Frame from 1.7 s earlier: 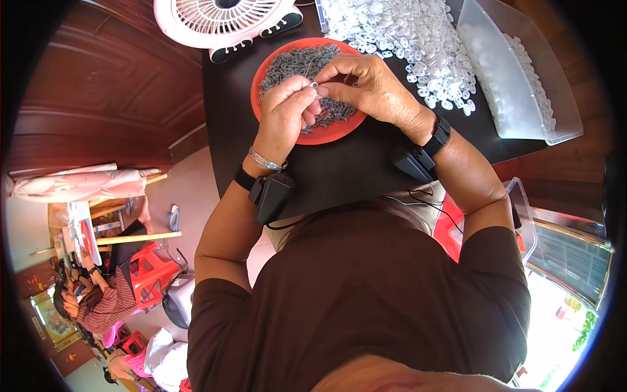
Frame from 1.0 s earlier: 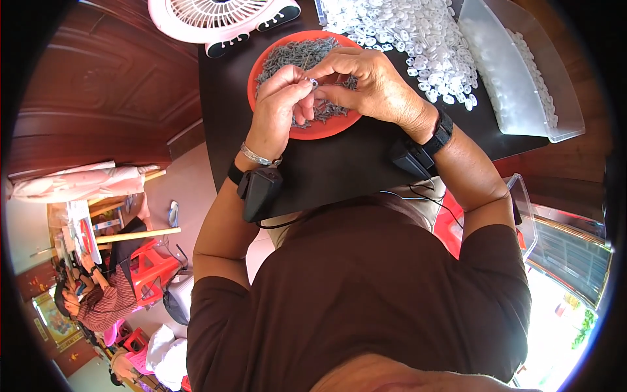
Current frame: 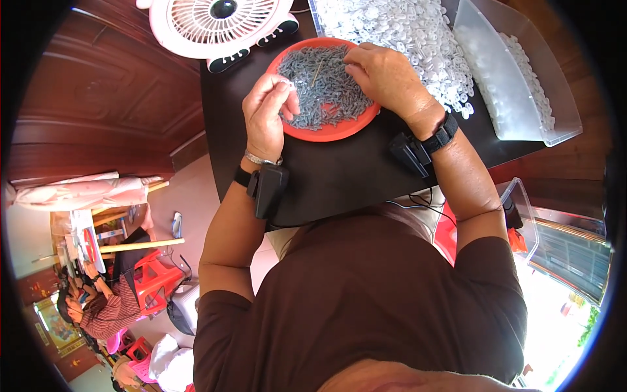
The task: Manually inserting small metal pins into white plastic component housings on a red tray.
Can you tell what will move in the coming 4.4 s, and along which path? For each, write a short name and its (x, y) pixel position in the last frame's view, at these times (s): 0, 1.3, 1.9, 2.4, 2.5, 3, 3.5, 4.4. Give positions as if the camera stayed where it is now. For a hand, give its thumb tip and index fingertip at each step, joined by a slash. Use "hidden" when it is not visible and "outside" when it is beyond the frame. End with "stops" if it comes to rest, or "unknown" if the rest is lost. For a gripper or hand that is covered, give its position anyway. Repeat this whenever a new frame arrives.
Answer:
small white plastic housing: (290, 84) (309, 93) (316, 97) (317, 101) (319, 101) (317, 100) stops
left hand: (282, 84)/(292, 90) (305, 90)/(310, 100) (313, 98)/(315, 108) (315, 101)/(316, 111) (316, 102)/(317, 112) (315, 101)/(314, 113) (311, 104)/(313, 115) (310, 102)/(312, 114)
right hand: (349, 68)/(351, 61) (332, 81)/(329, 86) (325, 90)/(322, 92) (326, 93)/(324, 94) (326, 95)/(326, 96) (330, 81)/(336, 82) (373, 52)/(371, 49) (385, 53)/(384, 53)

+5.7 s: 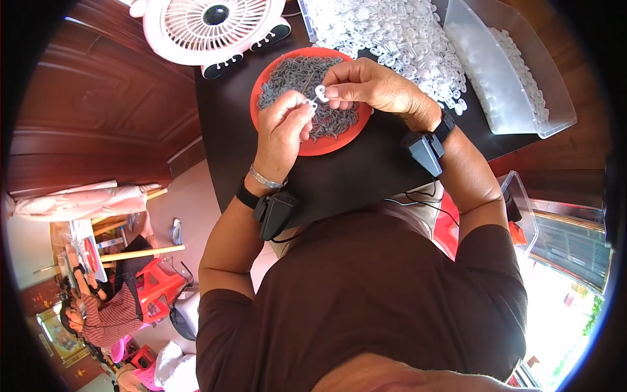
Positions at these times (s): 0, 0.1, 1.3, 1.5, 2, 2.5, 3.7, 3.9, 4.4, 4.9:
white oval two-hole plastic piece: (321, 93) (320, 96) (307, 94) (306, 98) hidden hidden hidden hidden hidden hidden
left hand: (307, 104)/(310, 116) (308, 105)/(311, 118) (301, 101)/(312, 109) (300, 99)/(312, 106) (303, 99)/(317, 112) (303, 101)/(316, 112) (335, 132)/(350, 121) (338, 137)/(353, 127) (321, 109)/(325, 99) (313, 99)/(313, 108)
right hand: (327, 93)/(325, 98) (327, 95)/(325, 100) (316, 114)/(306, 90) (316, 113)/(303, 90) (314, 119)/(306, 97) (314, 117)/(310, 103) (368, 69)/(370, 63) (372, 67)/(370, 66) (337, 61)/(331, 57) (320, 92)/(311, 84)

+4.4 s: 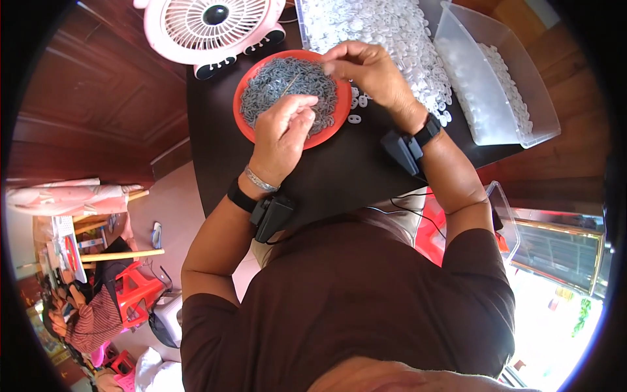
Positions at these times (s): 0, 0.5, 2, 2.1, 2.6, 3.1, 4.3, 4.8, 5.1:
small white plastic housing: hidden (302, 95) (302, 102) (298, 100) (292, 101) (294, 102) (305, 106) (306, 108) (301, 106)
left hand: (311, 114)/(315, 105) (304, 104)/(303, 114) (299, 104)/(302, 114) (295, 101)/(298, 113) (288, 100)/(291, 114) (289, 101)/(292, 116) (303, 106)/(307, 116) (304, 108)/(306, 119) (303, 110)/(303, 121)
right hand: (330, 69)/(324, 65) (311, 98)/(303, 89) (310, 114)/(309, 97) (310, 113)/(308, 96) (317, 118)/(314, 112) (312, 113)/(314, 107) (305, 94)/(306, 104) (304, 98)/(306, 105) (303, 101)/(308, 105)

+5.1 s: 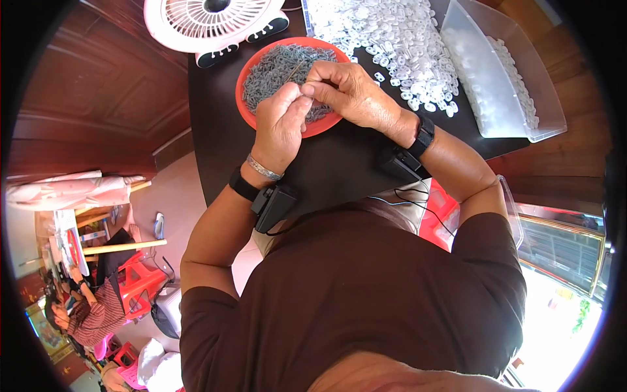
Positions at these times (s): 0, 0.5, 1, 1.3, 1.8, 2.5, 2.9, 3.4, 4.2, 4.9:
small white plastic housing: (304, 93) (296, 89) (298, 91) (307, 94) (312, 97) (319, 102) (305, 94) (307, 96) (304, 94) (309, 96)
white oval two-hole plastic piece: hidden (367, 89) (365, 85) (352, 83) (323, 80) (313, 86) (314, 76) (311, 82) (306, 87) (310, 91)
left hand: (306, 97)/(306, 108) (292, 88)/(296, 100) (295, 90)/(297, 103) (304, 94)/(306, 107) (308, 97)/(309, 110) (317, 103)/(320, 109) (300, 94)/(301, 108) (303, 97)/(302, 111) (300, 95)/(307, 105) (303, 92)/(312, 105)
right hand: (306, 89)/(311, 93) (371, 74)/(374, 69) (365, 86)/(363, 78) (343, 60)/(328, 57) (326, 71)/(316, 73) (320, 89)/(306, 81) (323, 77)/(312, 69) (320, 83)/(312, 78) (311, 103)/(307, 88) (309, 110)/(306, 89)

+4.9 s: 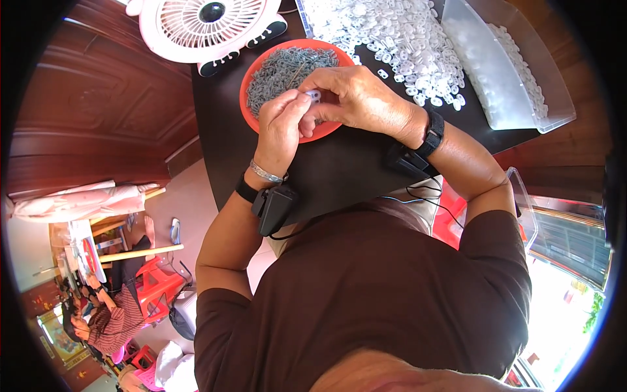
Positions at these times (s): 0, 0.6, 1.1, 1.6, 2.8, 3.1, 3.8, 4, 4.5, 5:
left hand: (305, 95)/(316, 107) (297, 94)/(312, 102) (298, 95)/(314, 108) (297, 94)/(308, 105) (303, 95)/(314, 104) (303, 92)/(322, 103) (301, 96)/(310, 103) (303, 99)/(309, 108) (301, 96)/(306, 109) (288, 91)/(298, 100)
right hand: (313, 113)/(308, 92) (314, 117)/(304, 92) (314, 113)/(307, 95) (315, 95)/(312, 80) (354, 60)/(352, 56) (318, 93)/(308, 87) (317, 107)/(304, 95) (323, 94)/(315, 83) (352, 52)/(350, 46) (323, 103)/(326, 95)

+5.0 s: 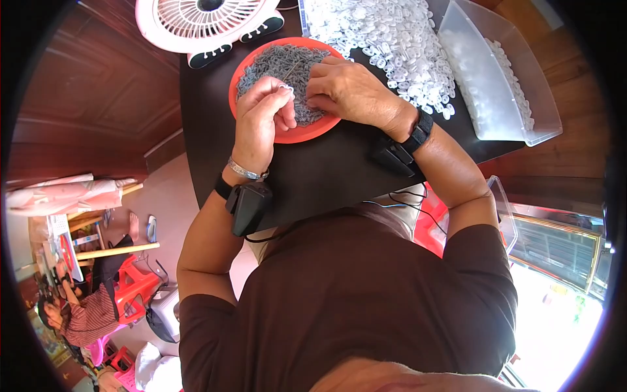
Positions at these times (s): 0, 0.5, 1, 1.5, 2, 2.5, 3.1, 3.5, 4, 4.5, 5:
small white plastic housing: (287, 89) (290, 90) (295, 92) (296, 92) (299, 94) (309, 99) (285, 85) (305, 96) (301, 95) (299, 93) (309, 101)
left hand: (282, 89)/(290, 99) (289, 89)/(293, 100) (292, 92)/(296, 103) (293, 93)/(299, 103) (297, 95)/(301, 103) (307, 104)/(306, 105) (284, 89)/(293, 94) (300, 98)/(309, 103) (297, 96)/(306, 101) (291, 94)/(302, 97) (302, 102)/(308, 108)
right hand: (314, 104)/(318, 96) (316, 102)/(314, 97) (313, 81)/(304, 77) (313, 81)/(313, 81) (313, 78)/(308, 84) (308, 86)/(308, 91) (309, 90)/(308, 94) (310, 89)/(304, 90) (311, 93)/(304, 91) (313, 89)/(309, 86) (312, 92)/(314, 92)

